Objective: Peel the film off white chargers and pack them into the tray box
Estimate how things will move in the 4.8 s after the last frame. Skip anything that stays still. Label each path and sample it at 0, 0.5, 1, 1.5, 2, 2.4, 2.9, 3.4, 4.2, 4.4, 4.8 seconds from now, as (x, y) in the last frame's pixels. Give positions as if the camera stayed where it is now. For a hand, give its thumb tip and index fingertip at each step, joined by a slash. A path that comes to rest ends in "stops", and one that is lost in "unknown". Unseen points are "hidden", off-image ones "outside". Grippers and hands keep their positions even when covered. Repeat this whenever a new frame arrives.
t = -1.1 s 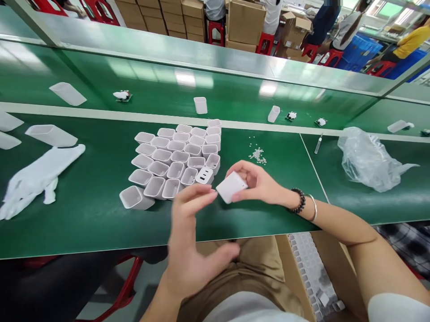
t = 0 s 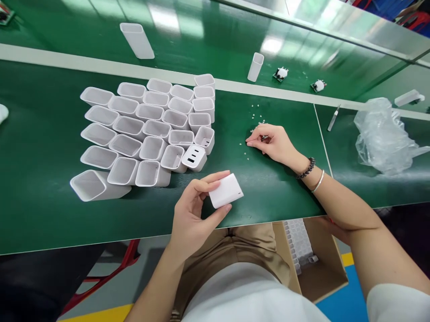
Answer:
left hand: (231, 206)/(219, 193) (231, 201)/(220, 184) (232, 201)/(221, 187) (231, 202)/(222, 188) (232, 203)/(224, 189) (233, 204)/(225, 190) (233, 203)/(225, 190) (234, 207)/(225, 190) (234, 204)/(224, 188) (235, 204)/(224, 189) (235, 206)/(227, 193)
right hand: (248, 143)/(249, 146) (249, 148)/(250, 153) (240, 178)/(239, 182) (239, 173)/(243, 175) (236, 178)/(244, 179) (236, 183)/(244, 181) (238, 181)/(240, 182) (238, 183)/(239, 184) (240, 179)/(243, 183) (238, 180)/(243, 184) (238, 189)/(244, 184)

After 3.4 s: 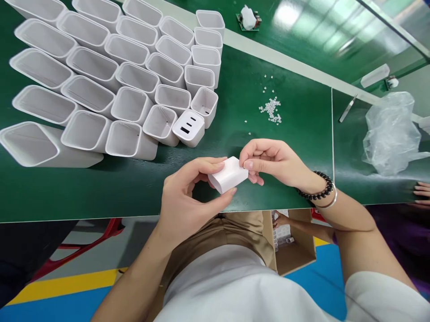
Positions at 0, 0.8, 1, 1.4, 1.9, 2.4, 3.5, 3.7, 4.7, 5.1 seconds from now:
white charger shell: (228, 175) (228, 173) (228, 173) (228, 176) (229, 181) (218, 173) stops
left hand: (232, 192)/(225, 172) (233, 190)/(225, 170) (234, 189)/(225, 171) (234, 191)/(227, 176) (233, 197)/(226, 183) (230, 180)/(225, 172) (231, 181)/(224, 177) (231, 184)/(225, 179) (232, 187)/(225, 182) (227, 179)/(226, 178)
right hand: (242, 166)/(243, 167) (246, 161)/(247, 167) (244, 162)/(247, 168) (242, 173)/(247, 168) (241, 175)/(250, 169) (232, 180)/(241, 177) (233, 179)/(236, 171) (234, 180)/(238, 168) (237, 185)/(241, 181) (235, 181)/(241, 179)

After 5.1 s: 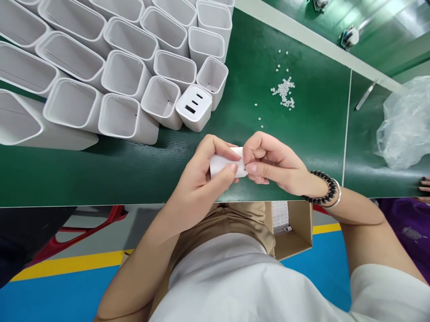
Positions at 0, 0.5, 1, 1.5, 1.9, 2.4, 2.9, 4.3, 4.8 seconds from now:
left hand: (238, 166)/(236, 165) (250, 170)/(240, 163) (249, 169)/(237, 162) (247, 170)/(233, 165) (249, 170)/(233, 166) (250, 169)/(230, 165) (248, 171)/(228, 170) (237, 173)/(226, 174) (234, 172)/(224, 174)
right hand: (248, 169)/(253, 167) (244, 178)/(258, 166) (247, 167)/(255, 160) (247, 165)/(251, 157) (248, 166)/(252, 157) (246, 166)/(250, 158) (247, 168)/(250, 159) (245, 172)/(253, 183) (243, 170)/(249, 182)

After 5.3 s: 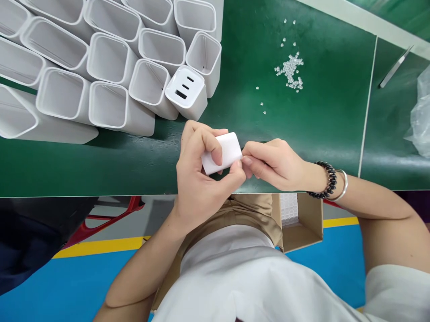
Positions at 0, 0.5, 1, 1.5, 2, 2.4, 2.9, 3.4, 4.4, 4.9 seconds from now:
white charger shell: (222, 153) (217, 153) (219, 156) (219, 154) (214, 150) (231, 158) hidden outside hidden hidden
white charger shell: (186, 92) (186, 92) (186, 92) (186, 92) (186, 92) (186, 92) (186, 92) (186, 92) (232, 125) (234, 142)
left hand: (237, 162)/(218, 167) (241, 161)/(218, 162) (243, 163)/(218, 164) (243, 162)/(221, 165) (239, 162)/(211, 155) (245, 168)/(209, 168) unknown
right hand: (242, 162)/(255, 172) (244, 159)/(254, 171) (243, 164)/(258, 173) (241, 165)/(260, 171) (241, 177)/(250, 179) (231, 178)/(230, 138) (240, 152)/(215, 114) outside (266, 113)/(266, 116) (264, 100)/(263, 112)

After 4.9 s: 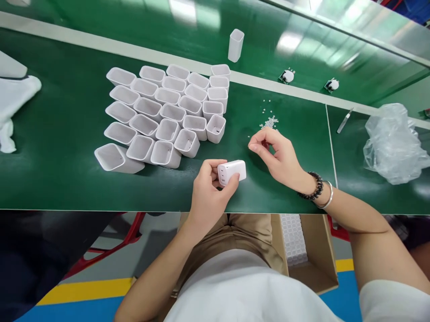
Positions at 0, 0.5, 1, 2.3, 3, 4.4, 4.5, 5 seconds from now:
white charger shell: (232, 172) (226, 175) (227, 181) (238, 181) (237, 183) (236, 190) (237, 189) (237, 186)
left hand: (238, 174)/(226, 164) (237, 176)/(225, 167) (238, 183)/(230, 175) (244, 185)/(244, 170) (241, 184)/(246, 172) (233, 205)/(243, 182) (233, 205)/(243, 182) (238, 202)/(244, 179)
right hand: (250, 146)/(250, 153) (224, 167)/(227, 171) (223, 177)/(229, 176) (239, 178)/(244, 175) (237, 183)/(245, 180) (239, 199)/(244, 199) (239, 198)/(245, 199) (239, 193)/(243, 194)

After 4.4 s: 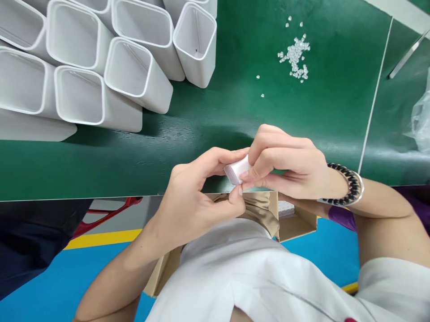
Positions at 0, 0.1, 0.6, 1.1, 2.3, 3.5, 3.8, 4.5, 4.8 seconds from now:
white charger shell: (239, 170) (240, 169) (240, 164) (239, 165) (275, 219) (276, 203) (282, 208) hidden outside
left hand: (234, 188)/(249, 156) (233, 188)/(249, 156) (241, 185)/(252, 154) (241, 189)/(249, 151) (257, 216)/(246, 190) (269, 208)/(260, 197) (270, 208)/(261, 189) (166, 182)/(156, 161) (205, 124)/(213, 80)
right hand: (244, 187)/(251, 183) (245, 185)/(252, 182) (245, 178)/(248, 174) (245, 180)/(250, 177) (245, 206)/(252, 197) (258, 192)/(259, 198) (248, 193)/(257, 196) (354, 37)/(362, 53) outside

